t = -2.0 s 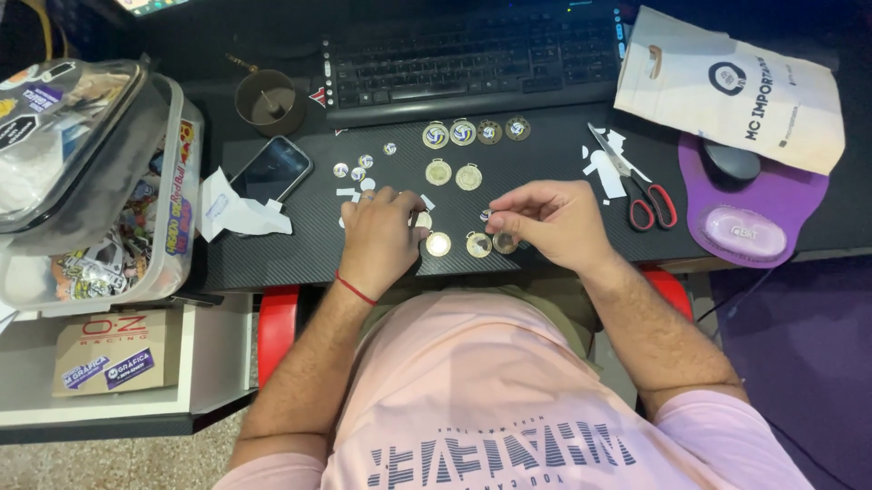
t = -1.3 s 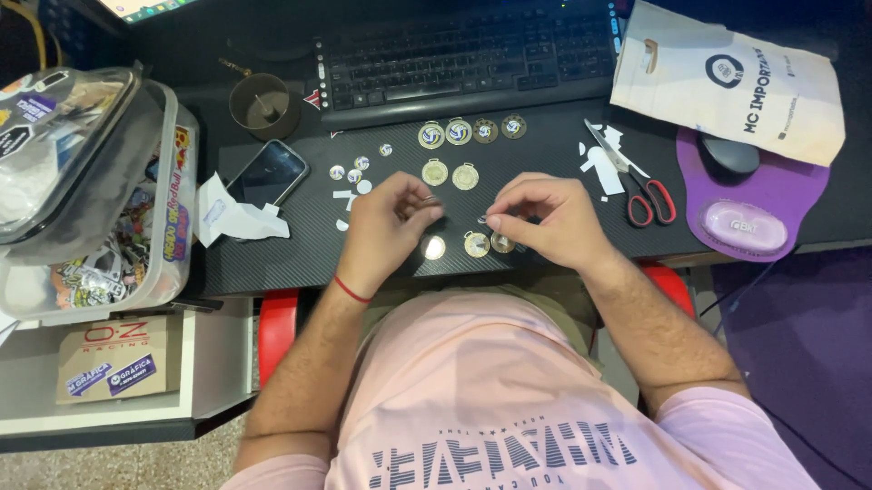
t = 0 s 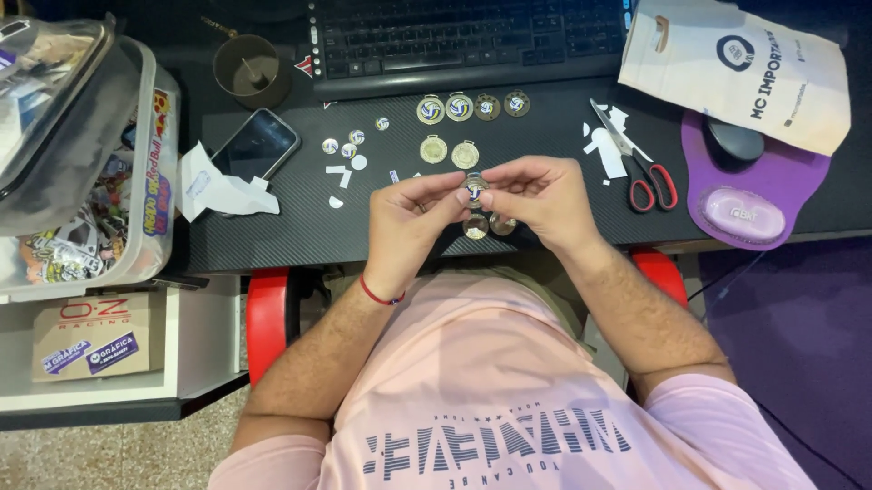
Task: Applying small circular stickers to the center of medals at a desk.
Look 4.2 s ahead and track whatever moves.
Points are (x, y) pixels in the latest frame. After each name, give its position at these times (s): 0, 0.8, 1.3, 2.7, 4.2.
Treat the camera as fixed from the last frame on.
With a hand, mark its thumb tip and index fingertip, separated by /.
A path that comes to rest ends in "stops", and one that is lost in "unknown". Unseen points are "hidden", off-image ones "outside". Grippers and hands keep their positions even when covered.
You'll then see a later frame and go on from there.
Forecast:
right hand: (479, 203)/(483, 177) (476, 180)/(479, 162) stops

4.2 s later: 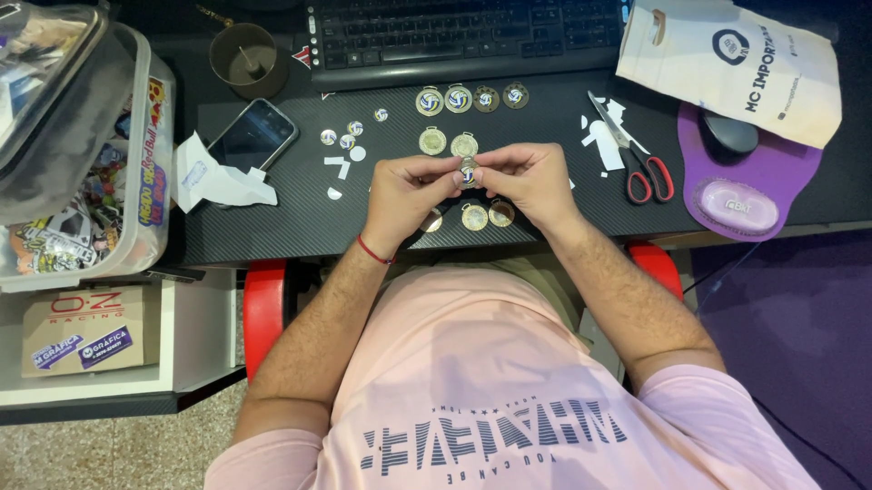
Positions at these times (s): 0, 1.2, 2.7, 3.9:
gold medal with loop: (467, 173) (471, 190) (466, 165) (461, 177)
round volleyball sticker: (467, 174) (471, 192) (473, 170) (461, 177)
left hand: (460, 177)/(457, 155) (463, 183)/(462, 151) (472, 180)/(474, 175) (452, 171)/(454, 161)
right hand: (475, 177)/(476, 158) (477, 192)/(470, 174) (480, 169)/(479, 155) (468, 176)/(462, 162)

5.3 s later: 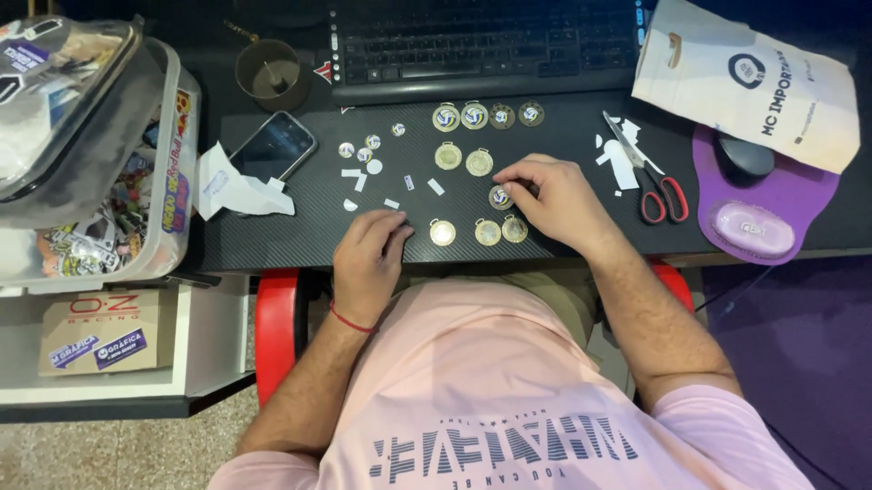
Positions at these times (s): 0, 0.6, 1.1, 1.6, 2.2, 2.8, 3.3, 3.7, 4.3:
small rectangular label sticker: (436, 186) (436, 199) hidden hidden (465, 221) (479, 205) (479, 213) (479, 220) (480, 229)
gold medal with loop: (441, 233) (443, 232) (450, 245) (458, 245) stops
left hand: (407, 224)/(404, 217) (435, 219)/(436, 197) (444, 262)/(434, 237) (425, 264)/(430, 263) (455, 226)/(462, 212) (469, 209)/(485, 207) (484, 220)/(488, 218) (478, 222)/(485, 217) (478, 220)/(474, 215)
right hand: (508, 184)/(497, 178) (503, 188)/(492, 180) (512, 183)/(504, 187) (513, 192)/(500, 176) (487, 196)/(476, 189) (476, 216)/(471, 206) (482, 214)/(470, 206) (482, 219)/(473, 212) (480, 227)/(482, 215)

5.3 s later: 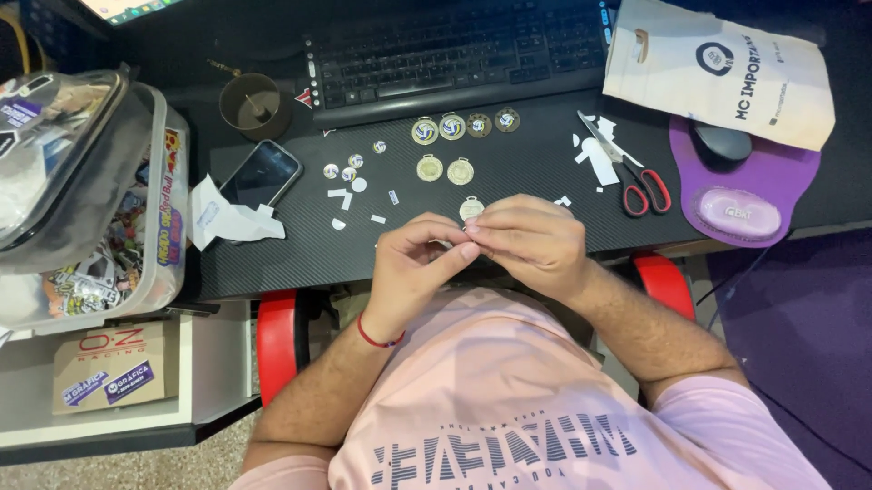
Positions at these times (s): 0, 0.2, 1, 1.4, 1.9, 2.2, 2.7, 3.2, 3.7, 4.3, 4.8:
small rectangular label sticker: (467, 229) (470, 230) (470, 240) (470, 245) (471, 245) (470, 245) (461, 241) (456, 233) (510, 201) (550, 168) (563, 169)
red and black scissors: (628, 169) (628, 169) (628, 169) (628, 169) (628, 169) (628, 169) (628, 169) (628, 169) (627, 166) (620, 186) (573, 225)
left hand: (477, 249)/(470, 238) (477, 253)/(473, 242) (478, 262)/(474, 247) (482, 265)/(477, 252) (479, 261)/(473, 250) (469, 251)/(466, 247) (457, 243)/(449, 233) (448, 239)/(434, 217) (498, 206)/(490, 187) (538, 170)/(530, 154) (553, 172)/(545, 155)
right hand: (468, 238)/(470, 238) (466, 245)/(469, 245) (465, 251)/(469, 253) (464, 255)/(469, 258) (466, 257)/(470, 255) (466, 266)/(474, 250) (476, 242)/(479, 234) (497, 214)/(497, 201) (639, 197)/(641, 174) (604, 233)/(621, 183) (561, 262)/(565, 228)

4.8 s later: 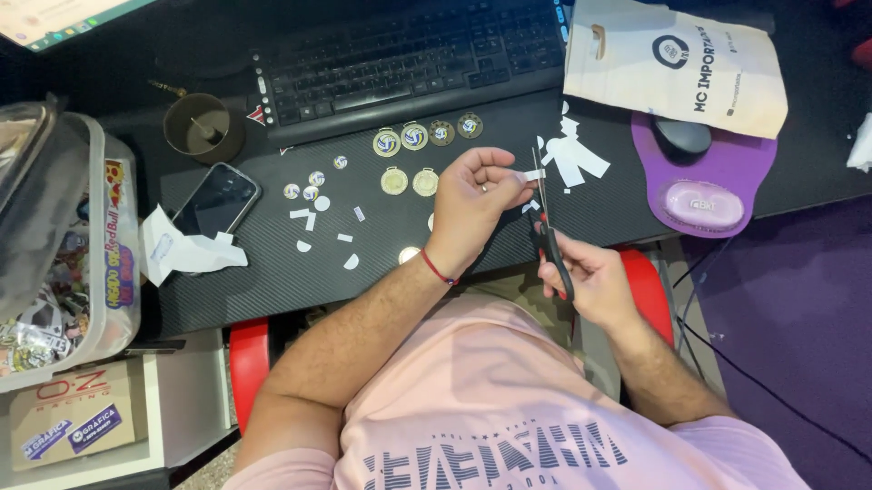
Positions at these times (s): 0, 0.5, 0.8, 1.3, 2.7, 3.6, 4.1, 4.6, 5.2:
gold medal with loop: (443, 224) (443, 224) (443, 224) (443, 224) (443, 224) (449, 206) (444, 209) (448, 217) (447, 219)
small rectangular label sticker: (533, 174) (537, 176) (528, 180) (500, 221) hidden (484, 228) (447, 220) stops
red and black scissors: (548, 229) (544, 228) (570, 212) (588, 172) stops
left hand: (523, 178)/(513, 161) (526, 181)/(517, 163) (521, 185)/(511, 165) (485, 222)/(490, 198) (439, 228)/(440, 211) (442, 211)/(438, 186) (438, 224)/(434, 197) (444, 230)/(437, 201) (445, 230)/(440, 206)
right hand: (538, 266)/(540, 231) (533, 267)/(539, 230) (562, 243)/(578, 203) (589, 194)/(590, 176) (511, 254)/(520, 256) (485, 224)/(484, 223) (459, 220)/(449, 194) (463, 222)/(462, 204) (452, 223)/(456, 211)

